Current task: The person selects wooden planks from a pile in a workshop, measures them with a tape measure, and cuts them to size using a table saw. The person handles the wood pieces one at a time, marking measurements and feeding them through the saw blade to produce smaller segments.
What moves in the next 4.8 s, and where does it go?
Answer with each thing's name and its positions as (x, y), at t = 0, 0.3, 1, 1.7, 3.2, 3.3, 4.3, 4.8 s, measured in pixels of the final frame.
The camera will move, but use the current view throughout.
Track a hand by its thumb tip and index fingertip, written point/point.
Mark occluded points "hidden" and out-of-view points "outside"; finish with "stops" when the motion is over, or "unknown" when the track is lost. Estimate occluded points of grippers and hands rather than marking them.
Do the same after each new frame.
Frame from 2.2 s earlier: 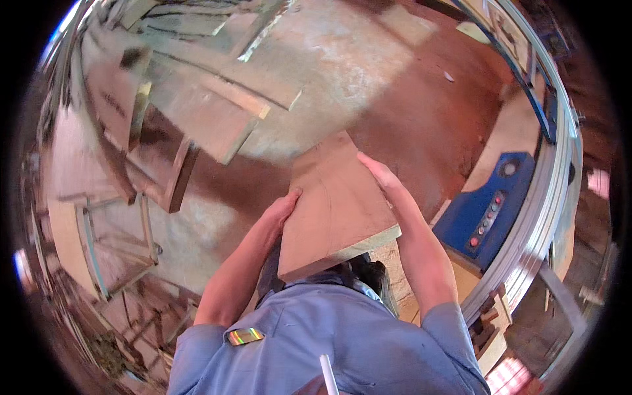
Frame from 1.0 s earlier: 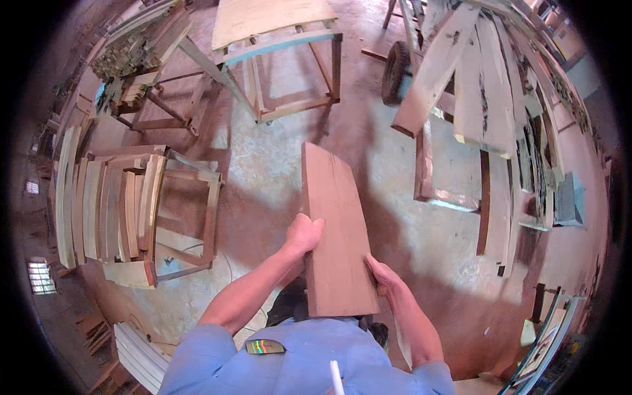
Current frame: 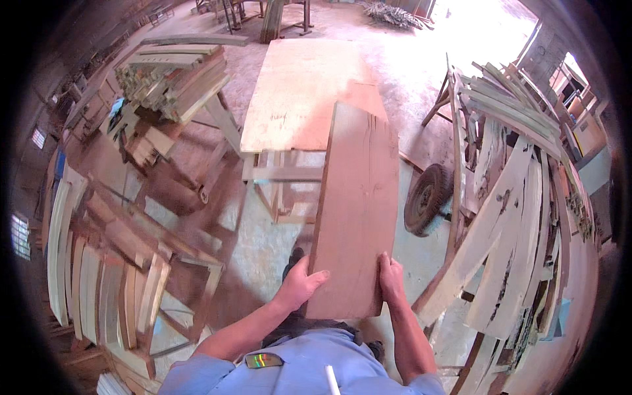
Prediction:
wide short wooden board: (354, 209) (342, 180) (307, 136) (311, 132) (303, 118) stops
left hand: (325, 272)/(323, 259) (304, 206)/(304, 207) (266, 129)/(260, 139) (278, 103)/(278, 100) (369, 235)/(374, 227) (366, 235)/(371, 227) (416, 229)/(417, 222) (494, 140)/(489, 151)
right hand: (383, 254)/(374, 260) (364, 204)/(359, 213) (314, 141)/(312, 155) (300, 138)/(293, 149) (382, 326)/(379, 321) (382, 327)/(379, 322) (425, 327)/(420, 324) (463, 307)/(455, 306)

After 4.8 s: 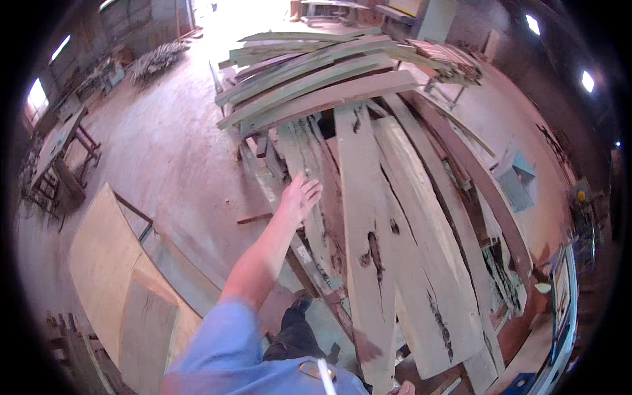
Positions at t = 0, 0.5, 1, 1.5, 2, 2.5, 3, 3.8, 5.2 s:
narrow wooden plank: (331, 97) (336, 102) (339, 102) (344, 133) (359, 215) (393, 300) (416, 368) outside hidden
left hand: (301, 172)/(308, 179) (300, 111)/(306, 125) (304, 109)/(309, 111) (301, 140)/(307, 140) (306, 203)/(326, 191) (390, 305)/(408, 294) (420, 360)/(426, 349) outside unknown
right hand: (407, 382)/(399, 385) (410, 361)/(400, 366) (407, 356)/(397, 360) (413, 349)/(403, 359) (478, 346)/(485, 331) outside outside outside outside

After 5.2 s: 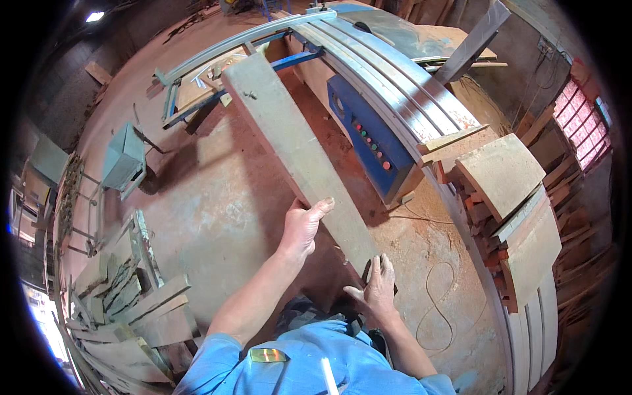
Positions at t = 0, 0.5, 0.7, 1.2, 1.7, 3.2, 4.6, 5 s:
narrow wooden plank: (301, 163) (373, 111) (367, 116) (353, 113) (341, 91) (364, 69) stops
orange and black tape measure: hidden hidden hidden (228, 68) (228, 68) (226, 71) (308, 94) (271, 73)
left hand: (330, 200)/(320, 194) (327, 166)/(319, 152) (279, 227)/(273, 222) (245, 246)/(242, 244) (283, 126)/(287, 132) (241, 79)/(236, 74) (309, 100)/(311, 92) (255, 115)/(258, 116)
right hand: (349, 289)/(377, 258) (349, 170)/(368, 157) (351, 131)/(357, 130) (352, 111)/(341, 116) (340, 104)/(327, 109) (351, 85)/(342, 91) (306, 97)/(306, 102) (399, 68)/(398, 70)

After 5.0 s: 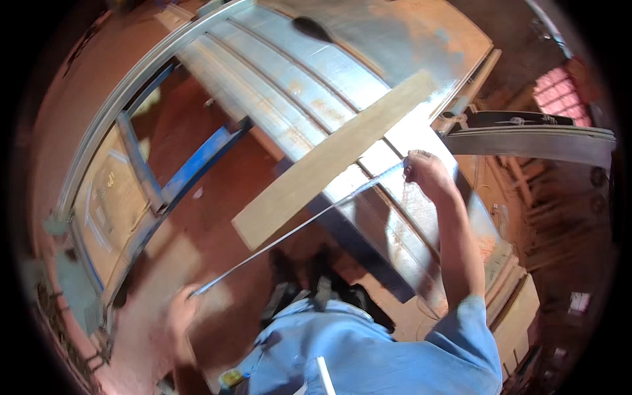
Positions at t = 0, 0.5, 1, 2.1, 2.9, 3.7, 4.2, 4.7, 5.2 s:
orange and black tape measure: (188, 296) (216, 300) (215, 271) (230, 279) (152, 258) (119, 224) stops
saw's metal sliding table with fence and blue frame: (316, 109) (316, 109) (316, 109) (316, 109) (316, 109) (325, 96) (312, 78) (310, 71) (304, 76)
left hand: (195, 297)/(197, 288) (215, 285)/(216, 289) (218, 266)/(218, 271) (246, 273)/(249, 278) (146, 235)/(162, 232) (234, 312)/(235, 305) (287, 331)/(286, 323) (297, 305)/(293, 297) (285, 316)/(282, 308)
right hand: (410, 158)/(409, 163) (396, 120)/(392, 126) (385, 127)/(383, 135) (356, 196)/(344, 192) (282, 263)/(282, 260) (363, 224)/(383, 198) (364, 218)/(380, 189) (366, 212)/(384, 185) (367, 212)/(385, 188)

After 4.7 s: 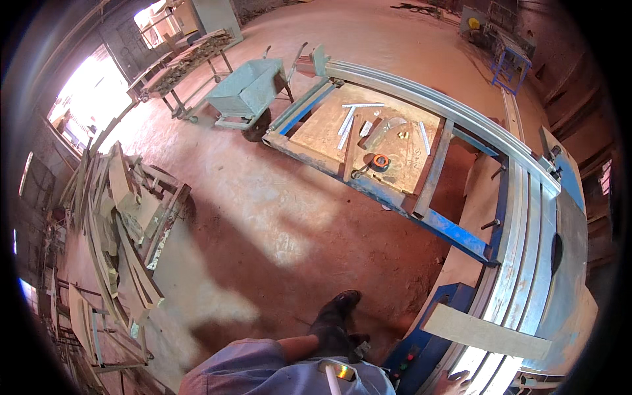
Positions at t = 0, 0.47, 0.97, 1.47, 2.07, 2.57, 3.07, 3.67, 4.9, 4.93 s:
narrow wooden plank: (489, 334) (489, 334) (489, 334) (489, 334) (489, 334) (489, 334) (489, 334) (504, 327) (536, 247) (544, 239)
yellow lighter: hidden hidden (331, 286) (435, 275) (411, 299) (422, 310) (396, 281) hidden hidden hidden
left hand: (340, 348)/(345, 342) (328, 342)/(333, 336) (335, 289)/(340, 287) (434, 289)/(439, 285) (417, 318)/(433, 291) (428, 328)/(442, 303) (402, 296)/(403, 276) (353, 276)/(346, 276) (472, 235)/(485, 207) (477, 236)/(491, 209)
right hand: (444, 370)/(467, 371) (449, 372)/(468, 374) (441, 377)/(466, 375) (443, 377)/(465, 376) (445, 379)/(471, 376) (444, 379)/(471, 376) (442, 375)/(462, 376) (454, 341)/(447, 337) (510, 246)/(500, 237) (509, 246)/(500, 237)

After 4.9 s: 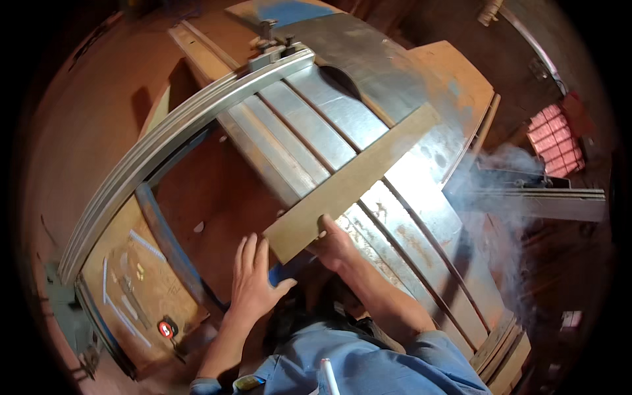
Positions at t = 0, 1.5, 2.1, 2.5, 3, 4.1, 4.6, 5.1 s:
narrow wooden plank: (355, 180) (357, 145) (327, 116) (319, 102) (314, 97) (316, 91) stops
saw's metal sliding table with fence and blue frame: (375, 222) (382, 214) (378, 202) (377, 204) (378, 203) (373, 204) (372, 204) (375, 211)
left hand: (284, 283)/(263, 244) (265, 220)/(261, 181) (248, 182)/(242, 145) (250, 156)/(244, 125) (264, 136)/(261, 110) (286, 117)/(279, 97) stops
right hand: (324, 215)/(306, 216) (270, 280)/(279, 264) (271, 280)/(283, 268) (273, 279)/(285, 271) (277, 282)/(285, 273) stops

